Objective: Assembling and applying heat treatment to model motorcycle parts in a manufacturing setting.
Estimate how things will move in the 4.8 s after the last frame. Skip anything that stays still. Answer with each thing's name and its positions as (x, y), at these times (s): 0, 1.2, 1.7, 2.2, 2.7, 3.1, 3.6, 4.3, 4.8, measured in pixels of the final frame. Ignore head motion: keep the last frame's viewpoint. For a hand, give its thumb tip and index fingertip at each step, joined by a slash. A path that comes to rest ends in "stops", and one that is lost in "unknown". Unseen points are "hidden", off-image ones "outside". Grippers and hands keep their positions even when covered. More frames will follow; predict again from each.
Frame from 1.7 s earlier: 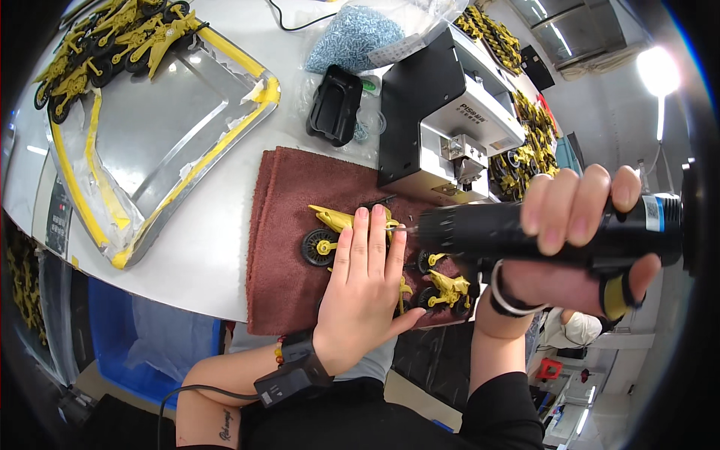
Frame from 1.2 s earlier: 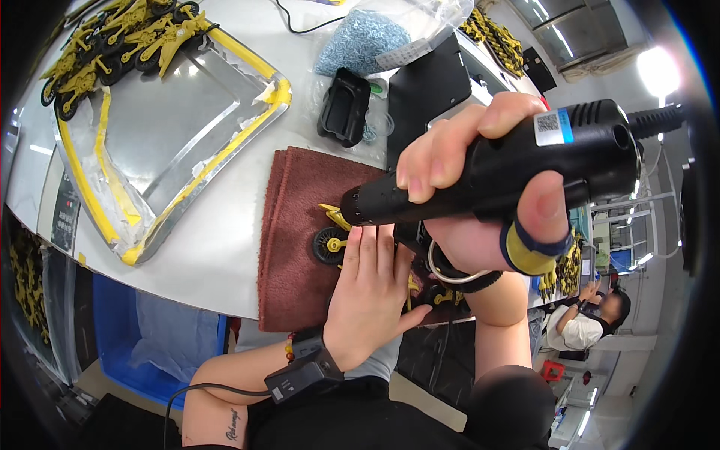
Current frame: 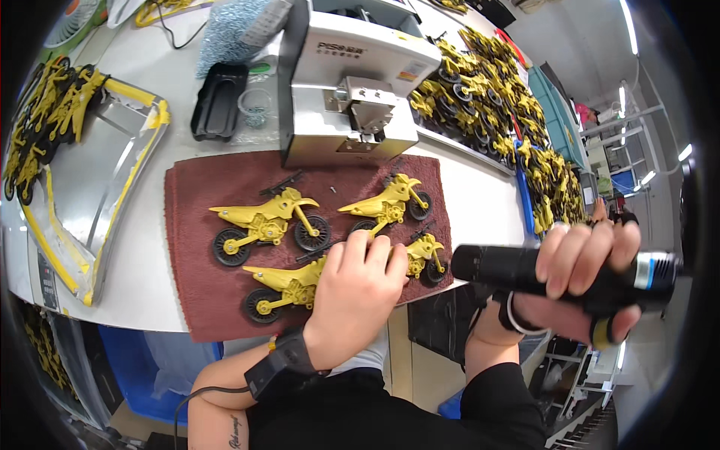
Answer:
black electric screwdriver: (562, 273) (488, 76) (550, 212) (536, 255) (550, 242) (480, 78) (556, 270) (534, 294) (571, 222)

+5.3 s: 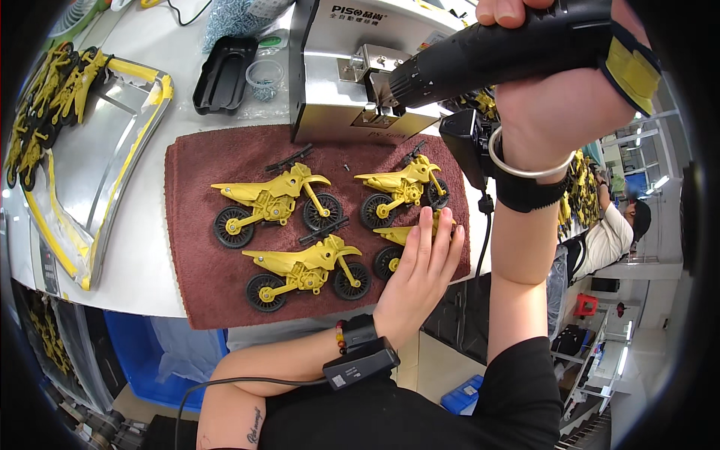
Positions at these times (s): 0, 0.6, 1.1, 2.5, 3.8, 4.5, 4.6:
black electric screwdriver: (506, 54) (536, 298) (531, 310) (536, 82) (525, 241) (541, 83) (536, 76)
left hand: (436, 267)/(454, 229) (453, 269)/(462, 229) (457, 273)/(465, 230) (445, 271)/(463, 230) (458, 271)/(454, 228) (444, 296)/(464, 255) (442, 309)/(465, 268)

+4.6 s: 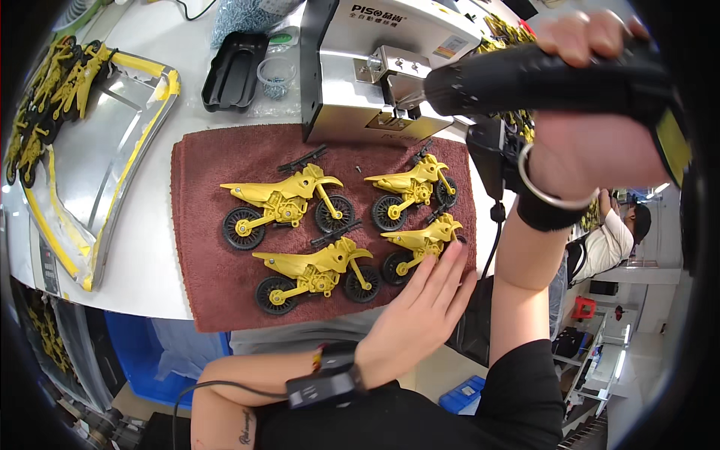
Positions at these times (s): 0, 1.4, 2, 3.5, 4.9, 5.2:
black electric screwdriver: (542, 84) (595, 172) (562, 91) (615, 63) (577, 167) (562, 158)
left hand: (444, 310)/(467, 269) (397, 209)/(404, 180) (389, 212)/(398, 180) (390, 207)/(400, 176) stops

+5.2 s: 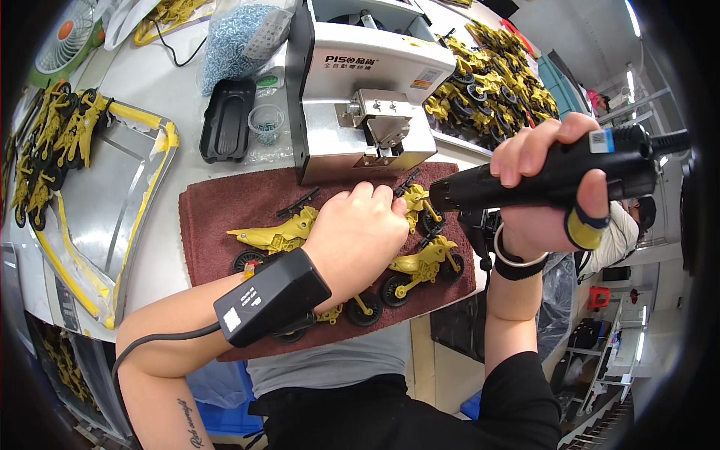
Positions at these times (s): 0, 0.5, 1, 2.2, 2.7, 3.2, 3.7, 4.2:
black electric screwdriver: (540, 178) (556, 174) (520, 93) (561, 216) (545, 229) (562, 247) (563, 284) (557, 293)
left hand: (387, 229)/(392, 206) (387, 232)/(395, 206) (388, 233)/(394, 206) (386, 235)/(391, 206) (387, 236)/(394, 207) (401, 231)/(411, 212) (418, 231)/(419, 226) (415, 229)/(416, 216)
right hand: (611, 184)/(566, 127) (638, 194)/(592, 121) unknown

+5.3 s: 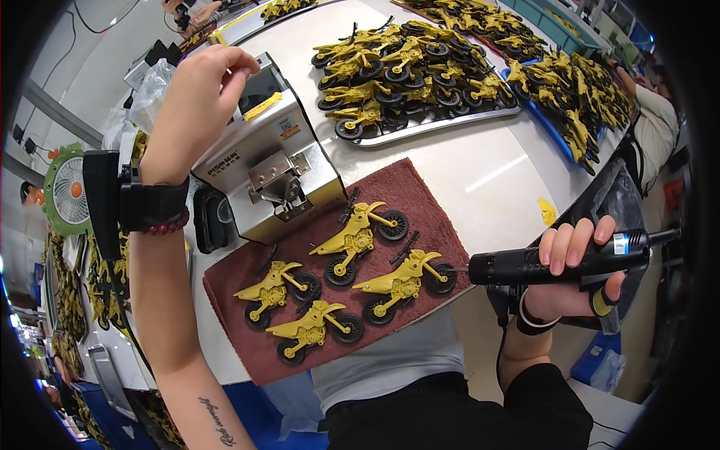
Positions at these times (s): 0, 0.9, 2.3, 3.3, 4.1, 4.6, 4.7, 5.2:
black electric screwdriver: (557, 261) (262, 129) (446, 192) (472, 145) (282, 133) (313, 265) (315, 268) (279, 297)
left hand: (244, 74)/(245, 68) (362, 262)/(362, 233) (357, 265)/(365, 231) (430, 335)/(417, 277) (463, 273)/(406, 217) (467, 274)/(403, 215) stops
right hand: (622, 283)/(601, 234) outside/(213, 23) (522, 192)/(461, 131) unknown

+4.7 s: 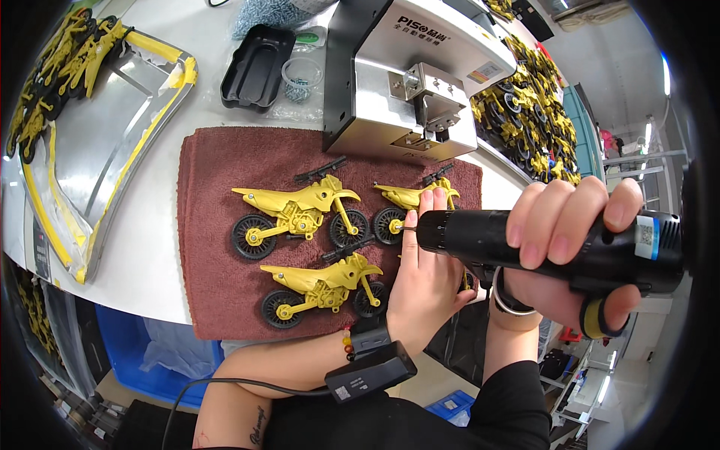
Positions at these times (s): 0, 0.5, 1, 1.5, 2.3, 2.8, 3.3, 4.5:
black electric screwdriver: (546, 243) (536, 263) (571, 123) (547, 191) (556, 190) (554, 300) (523, 314) (473, 272)
yellow toy motorcycle: (298, 213) (298, 213) (298, 213) (298, 213) (298, 213) (298, 213) hidden (217, 256)
yellow toy motorcycle: (324, 286) (324, 286) (324, 286) (324, 286) (324, 286) (324, 286) hidden (260, 310)
yellow toy motorcycle: (409, 200) (409, 200) (409, 200) (409, 200) (409, 200) (412, 199) (380, 193) (182, 242)
yellow toy motorcycle: (465, 279) (465, 279) (465, 279) (465, 279) (465, 279) (473, 275) (488, 307) (236, 325)
left hand: (469, 292)/(460, 211) (478, 291)/(458, 211) (469, 288)/(460, 217) (470, 289)/(453, 228) (464, 289)/(443, 229) (432, 287)/(442, 232) (390, 316)/(413, 252) (225, 336)/(203, 292)
right hand: (626, 331)/(618, 211) (573, 378)/(582, 239) unknown

